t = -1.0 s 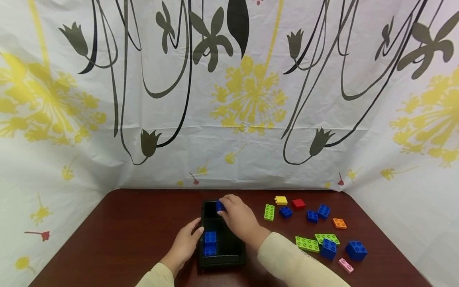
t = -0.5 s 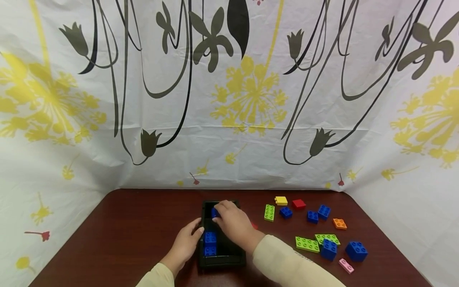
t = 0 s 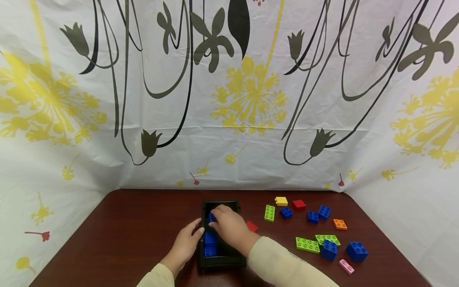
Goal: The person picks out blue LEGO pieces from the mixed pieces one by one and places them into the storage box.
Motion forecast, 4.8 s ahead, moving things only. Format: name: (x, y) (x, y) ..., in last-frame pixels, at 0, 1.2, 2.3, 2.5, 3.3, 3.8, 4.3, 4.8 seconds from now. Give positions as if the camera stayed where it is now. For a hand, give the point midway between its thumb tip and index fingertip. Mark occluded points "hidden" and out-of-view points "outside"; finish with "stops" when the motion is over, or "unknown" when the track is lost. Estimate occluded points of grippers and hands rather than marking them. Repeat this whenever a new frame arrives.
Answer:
small blue square brick: (212, 218) (208, 225) (208, 225) (208, 226) (209, 230) stops
right hand: (214, 220) (212, 227) (211, 228) (211, 228) (212, 230) (212, 230) (212, 229) (212, 223)

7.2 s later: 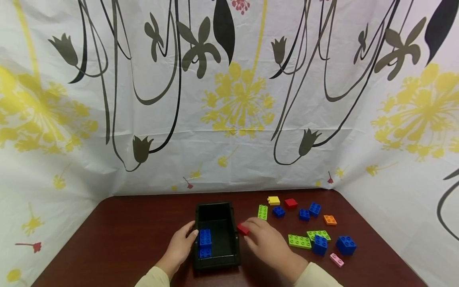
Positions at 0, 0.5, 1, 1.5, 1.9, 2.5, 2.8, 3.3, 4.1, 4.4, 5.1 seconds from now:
tall blue square brick: (320, 245) (320, 245) (320, 245) (319, 243) (318, 242) (317, 240) (317, 240) (318, 241) (301, 232) (288, 229) (262, 225)
right hand: (246, 233) (261, 239) (278, 238) (299, 238) (311, 238) (318, 241) (320, 242) (320, 242) (302, 235) (290, 232) (264, 228)

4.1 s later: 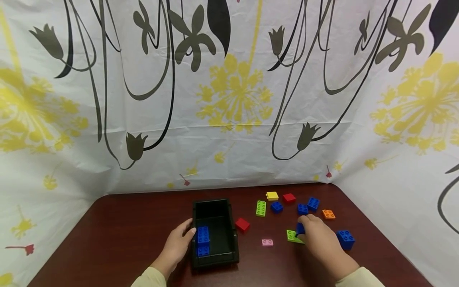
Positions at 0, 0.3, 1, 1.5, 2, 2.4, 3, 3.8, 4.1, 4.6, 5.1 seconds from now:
tall blue square brick: (301, 229) (287, 227) (261, 223) (244, 222) (231, 220) (222, 216) (209, 215) (204, 212) (202, 213) (199, 216) hidden
right hand: (301, 232) (289, 229) (263, 226) (247, 223) (234, 221) (225, 216) (212, 215) (208, 213) (206, 213) (204, 212) (202, 210)

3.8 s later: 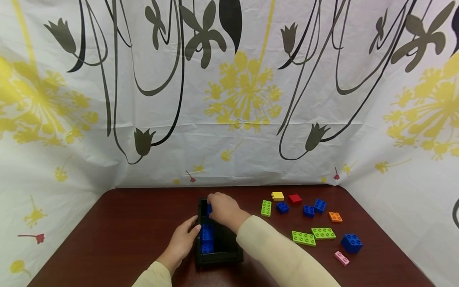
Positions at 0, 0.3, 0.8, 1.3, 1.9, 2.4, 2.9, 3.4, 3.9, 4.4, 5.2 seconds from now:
right hand: (213, 210) (212, 211) (210, 210) (208, 208) (208, 211) (208, 213) (208, 218) (208, 221) (209, 216) (212, 204) (241, 188)

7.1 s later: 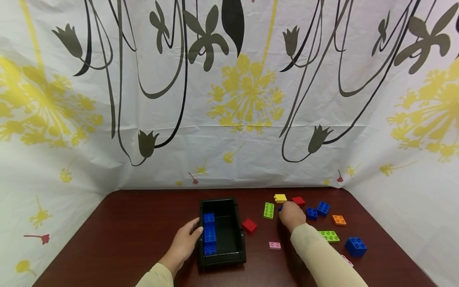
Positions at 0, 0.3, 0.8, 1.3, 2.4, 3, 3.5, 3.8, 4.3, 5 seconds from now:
small blue square brick: (281, 210) (281, 209) (281, 210) hidden (271, 193) (250, 200) (235, 212) (229, 221) (222, 237) (219, 245)
right hand: (287, 213) (288, 212) (289, 210) (289, 210) (275, 193) (253, 200) (238, 214) (232, 222) (226, 238) (226, 247)

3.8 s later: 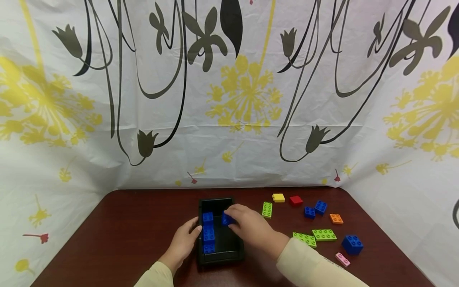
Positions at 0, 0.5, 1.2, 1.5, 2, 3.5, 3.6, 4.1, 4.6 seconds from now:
small blue square brick: (227, 219) (221, 236) (218, 243) (218, 245) stops
right hand: (231, 220) (224, 237) (224, 245) (224, 246) (222, 248) (223, 240) (224, 238) (236, 230) (252, 228)

